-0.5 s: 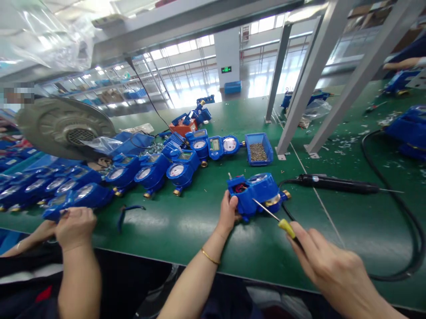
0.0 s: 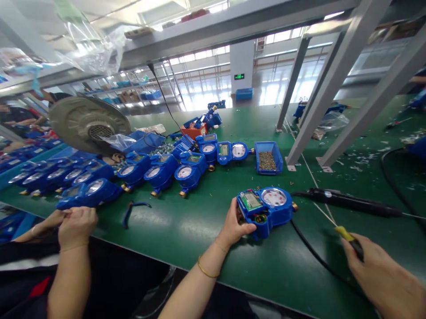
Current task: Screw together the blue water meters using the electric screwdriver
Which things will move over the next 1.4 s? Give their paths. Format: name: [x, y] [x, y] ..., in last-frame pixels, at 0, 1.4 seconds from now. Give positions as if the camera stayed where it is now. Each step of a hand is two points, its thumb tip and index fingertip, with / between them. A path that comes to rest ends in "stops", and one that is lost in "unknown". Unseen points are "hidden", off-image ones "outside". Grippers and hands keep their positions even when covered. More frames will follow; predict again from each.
left hand: [257, 230]/[247, 197] [268, 245]/[250, 199]

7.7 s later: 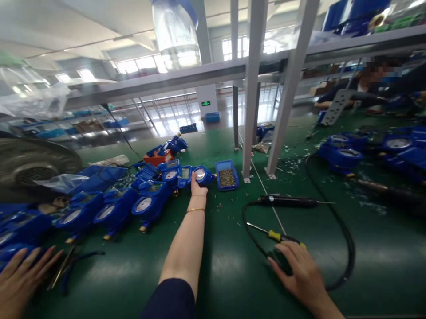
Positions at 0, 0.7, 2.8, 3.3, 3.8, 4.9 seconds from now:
blue water meter: [195, 176] [181, 207] [245, 230] [248, 234] [244, 235] [242, 233]
black corded electric screwdriver: [288, 202] [288, 202] [403, 179] [288, 168] hidden [212, 168]
left hand: [196, 171]/[198, 172] [177, 207]/[177, 202] [241, 225]/[235, 221] [244, 231]/[230, 211] [238, 230]/[234, 217] [238, 230]/[235, 218]
right hand: [274, 257]/[276, 248] [243, 247]/[238, 229] outside/[380, 158] [267, 151]/[277, 137] unknown

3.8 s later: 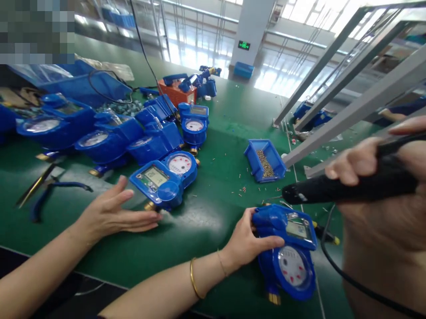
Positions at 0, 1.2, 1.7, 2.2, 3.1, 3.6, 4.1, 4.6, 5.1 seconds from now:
blue water meter: [286, 248] [287, 247] [287, 249] [286, 242] [264, 229] [265, 230] [277, 238] [282, 242] [288, 247]
black corded electric screwdriver: hidden [311, 150] [328, 154] outside outside hidden hidden outside outside
left hand: [286, 245]/[265, 213] [290, 246]/[269, 216] [288, 245]/[265, 215] [285, 235]/[262, 211] [266, 217]/[250, 205] [269, 217]/[253, 201] [273, 224]/[260, 208] [282, 229]/[266, 213] [286, 235]/[266, 214]

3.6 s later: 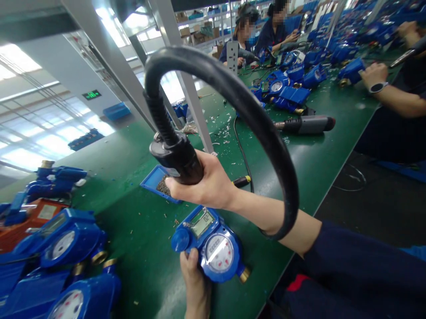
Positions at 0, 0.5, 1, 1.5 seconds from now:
blue water meter: [210, 245] [219, 241] [217, 246] [221, 246]
black corded electric screwdriver: [178, 159] [255, 166] [219, 212] [223, 223]
left hand: [194, 243]/[191, 230] [200, 245]/[197, 231] [202, 246]/[199, 233] [206, 248]/[199, 234]
right hand: [163, 197]/[180, 181] [218, 161]/[222, 155] [187, 242]/[192, 220] [195, 234]/[202, 218]

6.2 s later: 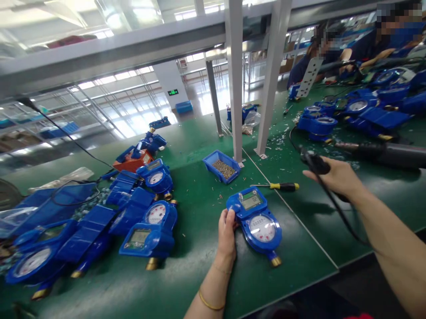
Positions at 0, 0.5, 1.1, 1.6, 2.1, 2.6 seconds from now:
blue water meter: [256, 220] [255, 220] [262, 215] [251, 220] [220, 236] [224, 230]
black corded electric screwdriver: [321, 167] [311, 183] [318, 190] [318, 190] [318, 190] [313, 187]
left hand: [232, 209]/[237, 210] [232, 208]/[237, 213] [242, 221]/[239, 226] [230, 222]/[235, 222] [211, 221]/[208, 225] [221, 218]/[215, 226]
right hand: [303, 172]/[309, 168] [291, 183]/[294, 167] [264, 213]/[276, 190] [265, 212]/[253, 210] [241, 242]/[247, 262] [299, 187]/[292, 174]

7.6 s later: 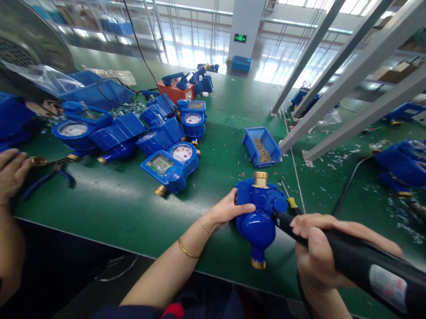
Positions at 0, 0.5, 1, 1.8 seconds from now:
blue water meter: [258, 215] [257, 216] [257, 214] [272, 227]
black corded electric screwdriver: hidden [353, 259] [424, 263] [302, 204]
left hand: [259, 209]/[253, 191] [258, 208]/[253, 193] [257, 209]/[252, 192] [250, 212]/[246, 202]

